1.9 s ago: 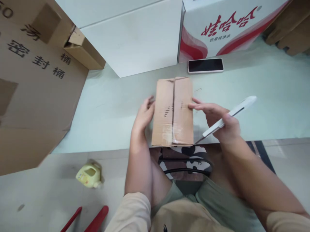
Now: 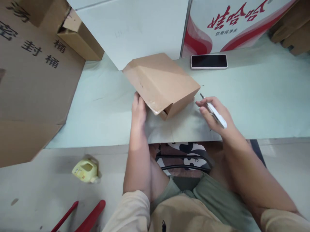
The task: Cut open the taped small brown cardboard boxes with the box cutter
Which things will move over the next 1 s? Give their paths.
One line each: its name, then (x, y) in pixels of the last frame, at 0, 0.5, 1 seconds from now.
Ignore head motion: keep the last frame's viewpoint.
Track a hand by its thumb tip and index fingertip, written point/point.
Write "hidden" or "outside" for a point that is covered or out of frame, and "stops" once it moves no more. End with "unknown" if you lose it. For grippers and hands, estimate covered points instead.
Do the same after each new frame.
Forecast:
white box cutter: (215, 113) (216, 106) (215, 101)
small taped brown cardboard box: (164, 85) (168, 79) (168, 89)
left hand: (142, 89)/(145, 89) (164, 99)/(154, 89) (179, 113)/(169, 98)
right hand: (198, 108)/(200, 104) (198, 105)/(208, 95) (197, 103)/(208, 91)

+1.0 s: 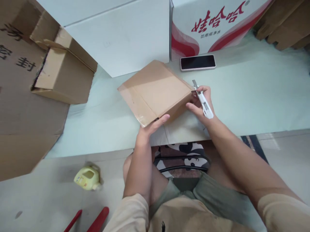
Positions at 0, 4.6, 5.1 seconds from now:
white box cutter: (203, 102) (257, 67) (93, 90)
small taped brown cardboard box: (157, 93) (256, 25) hidden
left hand: (169, 116)/(160, 102) (141, 103)/(147, 100) (102, 116)/(101, 119)
right hand: (186, 105)/(197, 92) (232, 64)/(233, 66) (95, 97)/(88, 95)

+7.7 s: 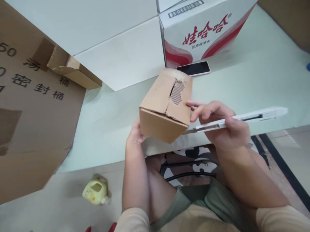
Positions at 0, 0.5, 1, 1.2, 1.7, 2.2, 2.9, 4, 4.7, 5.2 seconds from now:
white box cutter: (237, 120) (231, 126) (227, 132) (217, 133) (215, 134) (221, 139) (214, 135) (242, 137) (221, 133) (225, 136)
small brown cardboard box with torn patch: (167, 105) (171, 124) (190, 140) stops
left hand: (144, 113)/(149, 115) (160, 120)/(159, 105) (177, 132)/(172, 126) (178, 130)/(178, 118) (176, 128)/(178, 118) (174, 129)/(178, 119) (174, 128)/(179, 119) (175, 127)/(179, 117) stops
right hand: (226, 116)/(205, 120) (224, 117)/(197, 127) (196, 117)/(197, 113) (191, 119)/(194, 114) (192, 119)/(194, 116) (193, 123)/(194, 122) (190, 120)/(191, 118) (208, 122)/(207, 124) (196, 117)/(196, 116) (195, 123)/(195, 125)

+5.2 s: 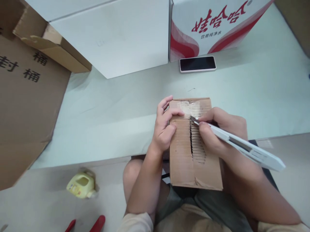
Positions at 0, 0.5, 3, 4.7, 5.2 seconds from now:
white box cutter: (236, 143) (249, 151) (252, 216) (224, 123) (223, 117)
small brown cardboard box with torn patch: (195, 143) (195, 144) (195, 142) (182, 117) (165, 110)
left hand: (177, 125)/(182, 117) (178, 125)/(183, 117) (177, 123)/(182, 116) (164, 112)/(156, 111) (141, 109)/(139, 105)
right hand: (201, 124)/(200, 126) (213, 124)/(212, 126) (213, 182)/(241, 198) (200, 119)/(207, 103) (210, 107)/(209, 104)

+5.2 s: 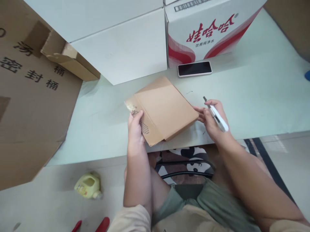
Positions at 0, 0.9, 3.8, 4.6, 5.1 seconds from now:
white box cutter: (217, 116) (217, 120) (246, 106) (292, 58) outside
small brown cardboard box with torn patch: (164, 111) (167, 111) (160, 104) (220, 50) outside
left hand: (142, 110)/(140, 107) (134, 109)/(150, 108) unknown
right hand: (204, 108)/(204, 105) (197, 125)/(204, 113) (230, 99)/(215, 100) unknown

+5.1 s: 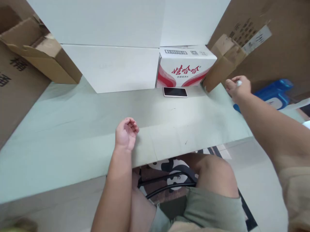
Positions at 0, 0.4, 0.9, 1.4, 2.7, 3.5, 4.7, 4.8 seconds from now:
white box cutter: (238, 83) (216, 90) (63, 82) hidden (235, 174) (234, 163) (204, 131) (202, 133)
small brown cardboard box with tabbed flaps: (46, 57) (46, 57) (46, 57) hidden (186, 152) (183, 147) (168, 141) (164, 140)
left hand: (129, 120)/(130, 122) (112, 125)/(114, 128) (77, 137)/(77, 141) (60, 138)/(57, 143) (151, 161)/(151, 145) (163, 138)/(161, 138) (146, 140)/(141, 134) (139, 144)/(133, 137)
right hand: (224, 82)/(231, 81) (199, 89)/(200, 91) (81, 96)/(77, 96) unknown

